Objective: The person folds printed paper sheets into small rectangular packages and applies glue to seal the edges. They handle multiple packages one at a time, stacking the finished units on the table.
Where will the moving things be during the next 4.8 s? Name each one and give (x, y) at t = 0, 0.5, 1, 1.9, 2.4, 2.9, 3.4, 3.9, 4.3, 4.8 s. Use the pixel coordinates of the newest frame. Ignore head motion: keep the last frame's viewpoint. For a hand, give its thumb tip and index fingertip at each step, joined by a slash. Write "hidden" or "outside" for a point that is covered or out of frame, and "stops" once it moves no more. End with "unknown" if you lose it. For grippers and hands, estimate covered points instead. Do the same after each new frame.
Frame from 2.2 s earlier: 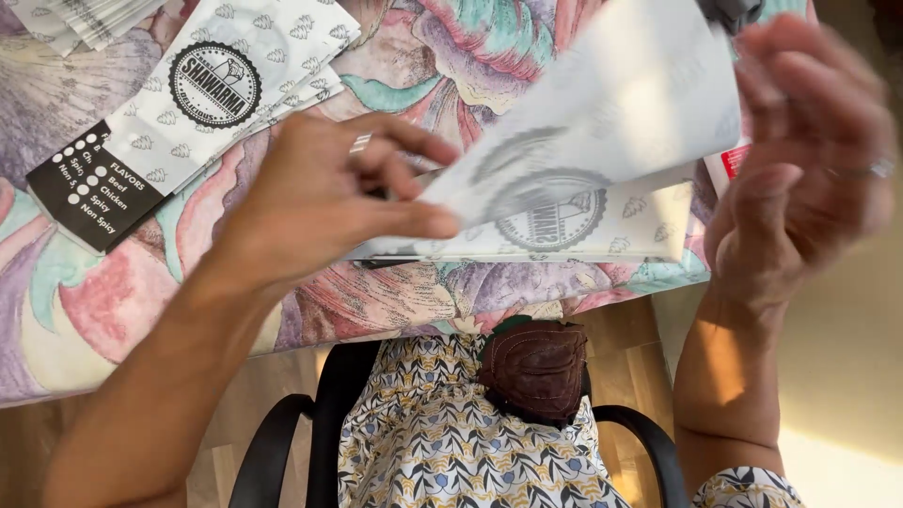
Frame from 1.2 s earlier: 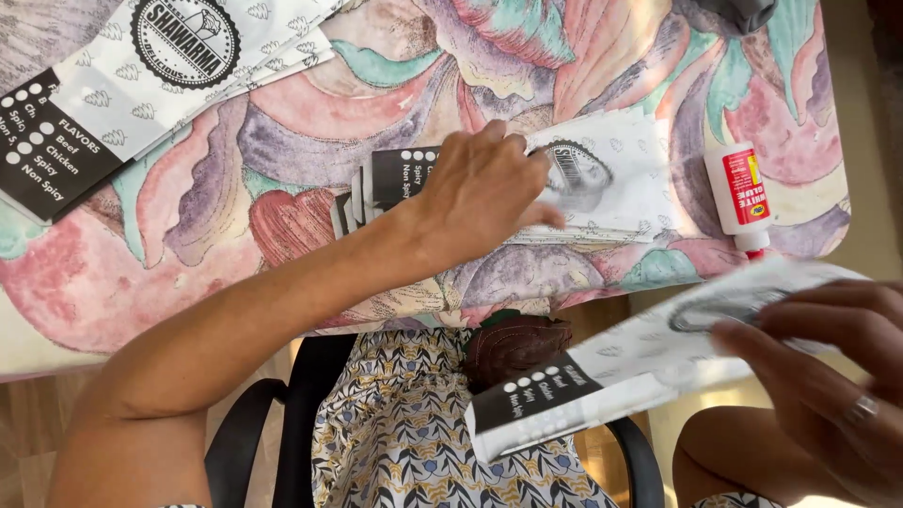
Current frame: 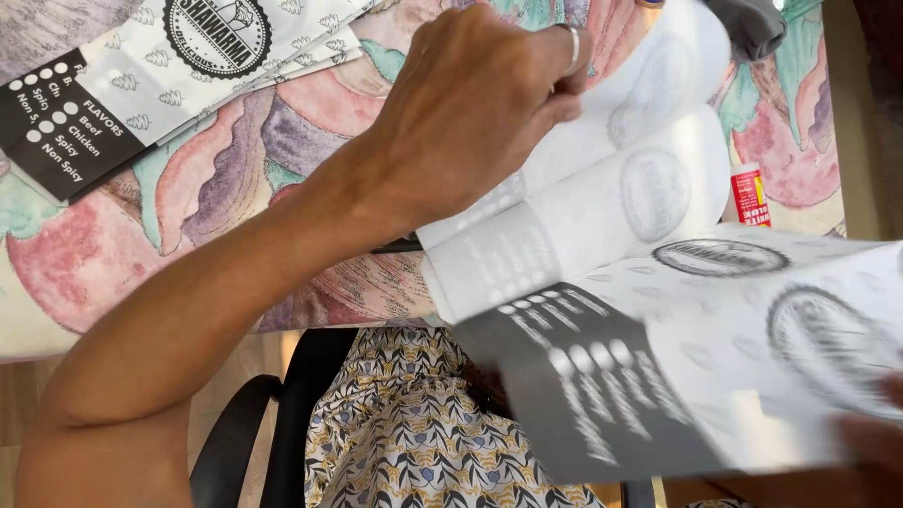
bunch of printed shawarma wrappers: (603, 208) (646, 118) (542, 186) (541, 182) hidden hidden hidden hidden hidden hidden
bunch of printed shawarma wrappers: (169, 71) (169, 71) (174, 49) (513, 44) (645, 215) (684, 364) (576, 307) (603, 294) (647, 361) (604, 314)
folded shawarma wrapper: (578, 190) (537, 188) hidden hidden hidden hidden hidden hidden hidden hidden
folded shawarma wrapper: hidden hidden hidden hidden (577, 108) (539, 169) (552, 177) (552, 177) hidden hidden
folded shawarma wrapper: hidden hidden hidden hidden hidden hidden hidden hidden (615, 133) (563, 163)
left hand: (579, 113)/(542, 104) (492, 226)/(518, 211) (250, 108)/outside (480, 21)/(456, 10) (560, 43)/(536, 51) (552, 202)/(522, 204) (578, 291)/(557, 294) (592, 310)/(564, 289) (604, 78)/(592, 69) (625, 287)/(555, 256)

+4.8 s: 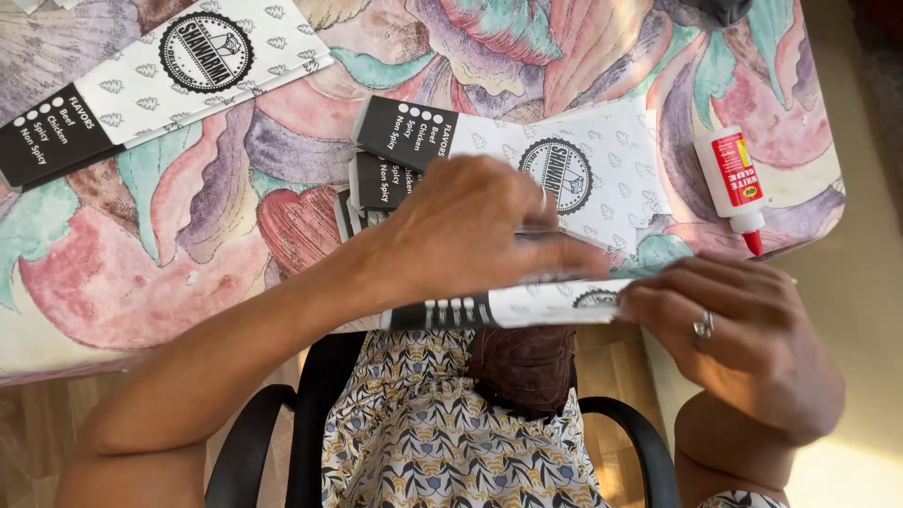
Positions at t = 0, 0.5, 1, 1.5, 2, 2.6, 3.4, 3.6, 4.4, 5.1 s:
bunch of printed shawarma wrappers: (564, 301) (548, 288) (559, 277) (608, 336) (561, 274) (567, 289) (601, 261) (576, 270) (604, 366) (561, 275)
folded shawarma wrapper: hidden hidden hidden (535, 121) (509, 149) hidden hidden hidden hidden hidden
folded shawarma wrapper: hidden hidden hidden hidden hidden (557, 173) (507, 151) (507, 151) hidden hidden
folded shawarma wrapper: hidden hidden hidden hidden hidden hidden hidden hidden (549, 120) (516, 154)
left hand: (588, 273)/(525, 249) (555, 271)/(546, 259) (558, 252)/(546, 241) (544, 105)/(517, 96) (551, 266)/(511, 258) (533, 150)/(524, 139) (585, 328)/(538, 282) (558, 286)/(524, 278) (539, 65)/(507, 59) (554, 260)/(536, 250)
right hand: (623, 309)/(626, 316) (601, 280)/(608, 264) (619, 284)/(633, 288) (683, 427)/(691, 360) (608, 239)/(605, 247) (626, 322)/(634, 317) (635, 294)/(619, 286) (610, 263)/(603, 254) (653, 436)/(677, 419) (598, 251)/(610, 234)

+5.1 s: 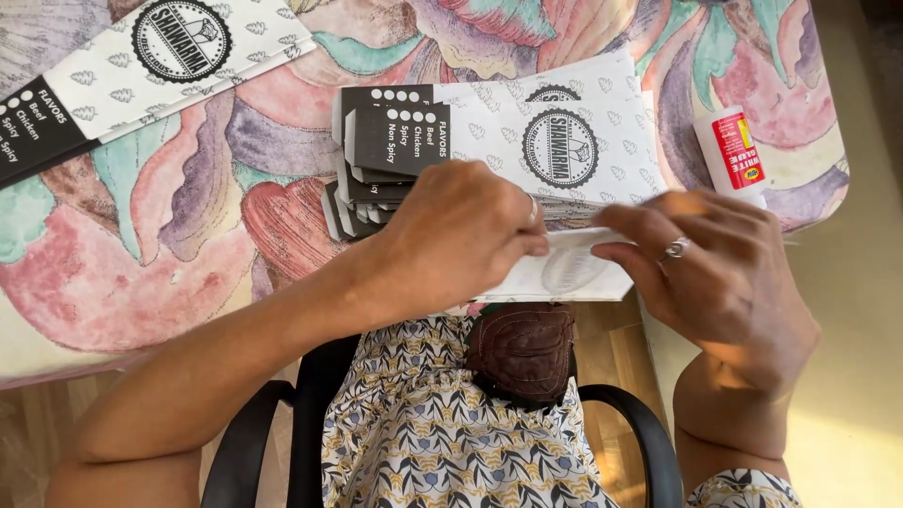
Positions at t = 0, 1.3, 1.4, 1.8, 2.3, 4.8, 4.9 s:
left hand: (550, 253)/(531, 242) (556, 254)/(524, 248) (542, 254)/(520, 248) (523, 300)/(510, 272) (534, 294)/(513, 287) unknown
right hand: (595, 244)/(606, 226) (681, 255)/(656, 269) (675, 262)/(652, 274) (671, 293)/(652, 291) (637, 304)/(623, 290) (657, 197)/(671, 149) (685, 258)/(635, 225)

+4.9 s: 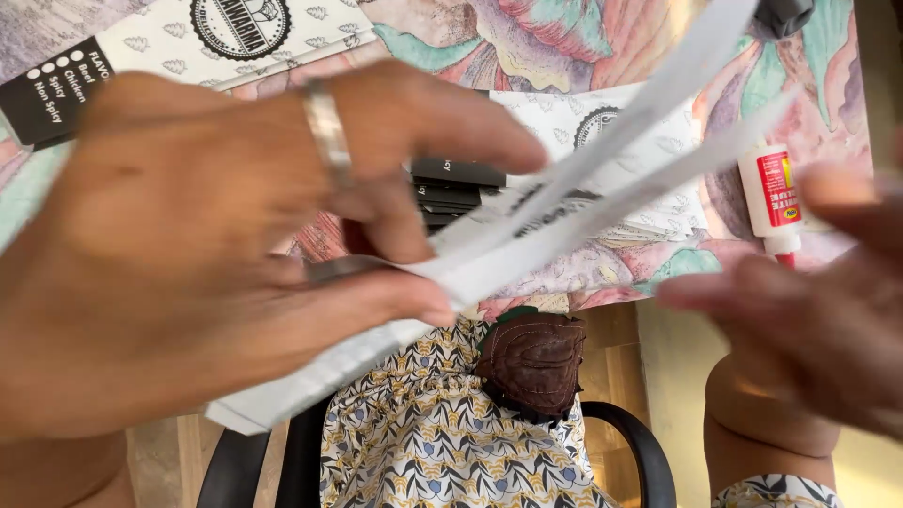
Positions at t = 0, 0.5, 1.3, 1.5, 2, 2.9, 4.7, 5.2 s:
stack of folded shawarma wrappers: (564, 176) (564, 176) (564, 176) (564, 176) (534, 191) (516, 203) hidden (633, 204)
bunch of printed shawarma wrappers: (190, 42) (190, 42) (190, 42) (190, 42) (190, 42) (190, 42) (623, 177) (625, 235)

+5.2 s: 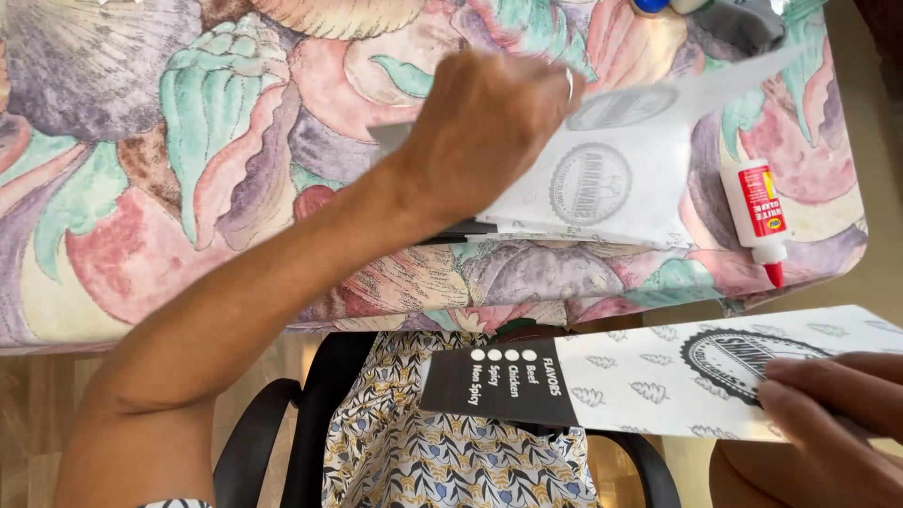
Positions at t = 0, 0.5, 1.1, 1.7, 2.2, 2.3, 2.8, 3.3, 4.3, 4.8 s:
bunch of printed shawarma wrappers: (577, 237) (585, 282) (568, 270) (610, 352) (560, 280) (567, 281) (575, 279) (574, 278) (571, 277) (574, 285)
folded shawarma wrapper: (564, 162) (539, 166) (539, 166) hidden hidden hidden hidden hidden hidden hidden
folded shawarma wrapper: hidden hidden hidden hidden hidden hidden hidden (594, 152) (545, 182) (545, 182)
left hand: (575, 98)/(539, 126) (576, 294)/(546, 270) (575, 241)/(553, 238) (562, 211)/(505, 192) (562, 268)/(553, 259) (567, 277)/(554, 266) (593, 271)/(565, 249) (562, 107)/(542, 87) (571, 278)/(557, 261) (586, 289)/(559, 265)

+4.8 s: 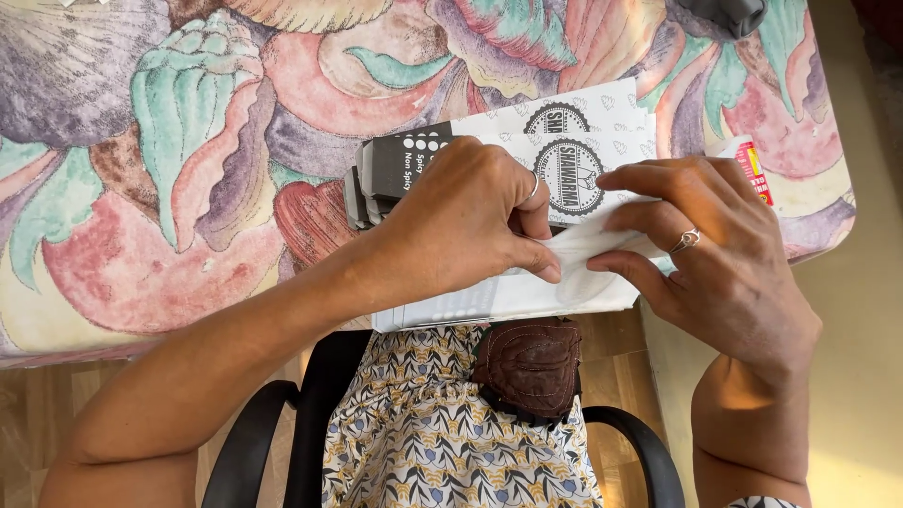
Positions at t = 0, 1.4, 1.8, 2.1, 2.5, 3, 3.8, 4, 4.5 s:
bunch of printed shawarma wrappers: (557, 275) (541, 261) (627, 327) (649, 378) (552, 278) (552, 255) (736, 110) (645, 119) (523, 142)
folded shawarma wrapper: hidden hidden (539, 125) (528, 137) (509, 139) (509, 139) hidden hidden hidden
folded shawarma wrapper: hidden hidden hidden hidden hidden hidden (531, 140) (511, 154) hidden
left hand: (566, 278)/(539, 255) (537, 243)/(526, 224) (514, 81)/(470, 71) (507, 128)/(495, 133) (551, 268)/(530, 242) (549, 245)/(528, 222) (515, 127)/(505, 116) (515, 208)/(481, 186) (489, 240)/(432, 193)
right hand: (588, 252)/(617, 222) (581, 233)/(605, 204) (759, 403)/(738, 378) (769, 424)/(757, 369) (610, 234)/(602, 243) (583, 233)/(606, 202) (809, 181)/(815, 170) (841, 102)/(827, 89) (592, 260)/(546, 97)

